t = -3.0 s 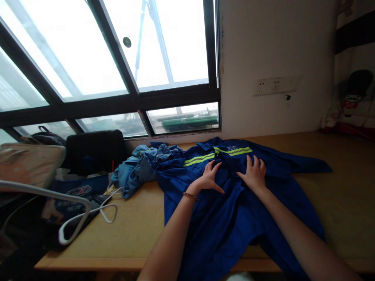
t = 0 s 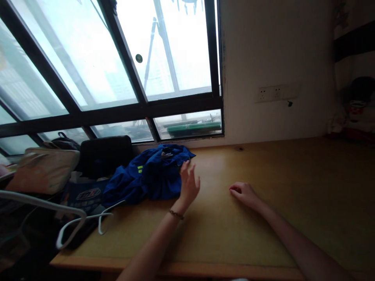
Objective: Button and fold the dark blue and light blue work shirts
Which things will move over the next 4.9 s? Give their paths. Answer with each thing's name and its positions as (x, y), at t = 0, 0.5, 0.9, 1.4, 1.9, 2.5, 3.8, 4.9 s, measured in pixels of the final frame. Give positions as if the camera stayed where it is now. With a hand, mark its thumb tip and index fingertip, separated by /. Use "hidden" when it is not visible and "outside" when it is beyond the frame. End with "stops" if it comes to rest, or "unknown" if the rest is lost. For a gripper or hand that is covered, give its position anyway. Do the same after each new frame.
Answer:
left hand: (198, 177)/(196, 165) (221, 188)/(224, 188) (224, 192)/(225, 194) stops
right hand: (232, 191)/(229, 192) (237, 183)/(241, 192) stops

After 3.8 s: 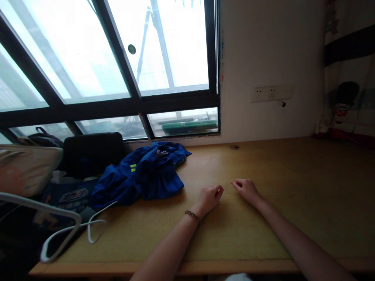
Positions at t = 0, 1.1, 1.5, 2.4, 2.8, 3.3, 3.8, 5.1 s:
dark blue work shirt with reflective stripes: (144, 173) (144, 173) (144, 173) (144, 173) (144, 173) (144, 173) (146, 173) (205, 201)
left hand: (222, 190)/(222, 192) (222, 190)/(223, 192) (223, 190)/(222, 192) (223, 190)/(222, 192) (223, 190)/(222, 193) (223, 190)/(222, 193) (178, 174)/(170, 167) (220, 183)/(222, 178)
right hand: (233, 182)/(238, 190) (233, 182)/(238, 190) (233, 182)/(238, 190) (233, 182)/(238, 190) (233, 182)/(238, 190) (233, 182)/(238, 190) (233, 183)/(238, 190) (234, 177)/(232, 179)

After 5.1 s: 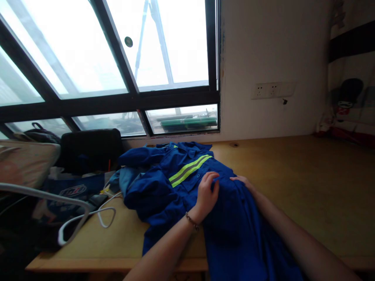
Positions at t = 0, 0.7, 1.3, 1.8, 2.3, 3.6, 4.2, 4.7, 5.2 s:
dark blue work shirt with reflective stripes: (202, 199) (249, 227) (266, 228) (250, 217) (255, 208) (254, 205) (251, 206) (247, 208) (243, 210)
left hand: (218, 181)/(220, 176) (209, 184)/(207, 181) (215, 182)/(215, 184) (193, 176)/(191, 175) (188, 170)/(187, 169) (203, 193)/(198, 179) (195, 169)/(198, 168) (232, 176)/(231, 169) (223, 179)/(224, 179)
right hand: (233, 175)/(231, 177) (301, 213)/(303, 208) (335, 174)/(341, 172) (275, 171)/(272, 163) (318, 140)/(317, 136) (244, 172)/(244, 172) (236, 174)/(234, 176) (239, 175)/(239, 170) (226, 183)/(228, 177)

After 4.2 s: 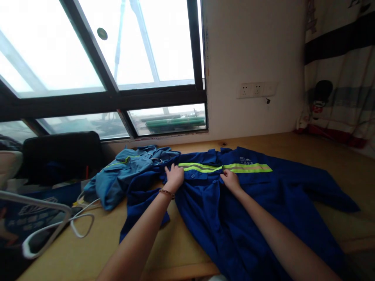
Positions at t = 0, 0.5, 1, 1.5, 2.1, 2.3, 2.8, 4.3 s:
dark blue work shirt with reflective stripes: (236, 207) (232, 210) (229, 211) stops
left hand: (181, 172)/(184, 170) (218, 177)/(218, 170) (209, 181)/(211, 180) (213, 182)/(212, 180) (213, 178)/(211, 178) (214, 179)/(212, 178) (214, 180)/(212, 178) (210, 181)/(209, 179)
right hand: (222, 175)/(221, 177) (225, 175)/(226, 170) (213, 184)/(215, 178) (216, 184)/(218, 181) (222, 183)/(222, 185) (224, 176)/(221, 180) (217, 177)/(214, 178) (215, 178)/(216, 179)

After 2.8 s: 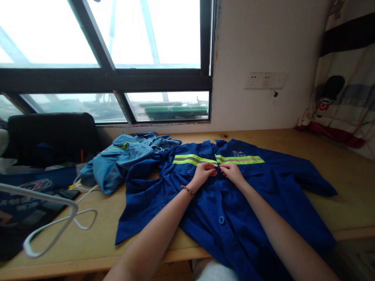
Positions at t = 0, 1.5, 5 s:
dark blue work shirt with reflective stripes: (229, 203) (229, 202) (229, 222)
left hand: (218, 170)/(216, 167) (213, 171)/(212, 169) outside
right hand: (221, 167)/(217, 168) (219, 168)/(219, 169) (267, 244)/(255, 235)

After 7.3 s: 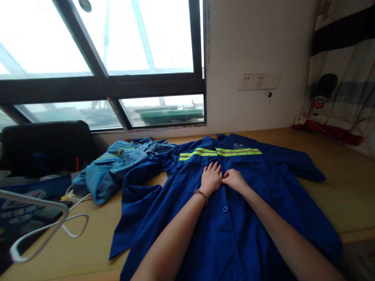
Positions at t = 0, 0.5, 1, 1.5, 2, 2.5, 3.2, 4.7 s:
dark blue work shirt with reflective stripes: (226, 205) (224, 195) stops
left hand: (222, 173)/(222, 166) (217, 161)/(217, 159) (219, 168)/(217, 171) (218, 168)/(216, 167) (219, 168)/(216, 169) (214, 170)/(213, 169) (216, 172)/(215, 165) (216, 163)/(217, 158)
right hand: (225, 180)/(224, 181) (219, 167)/(220, 167) (221, 165)/(220, 171) (222, 167)/(218, 165) (221, 170)/(219, 170) (218, 170)/(219, 171) (220, 165)/(220, 171) (214, 180)/(219, 185)

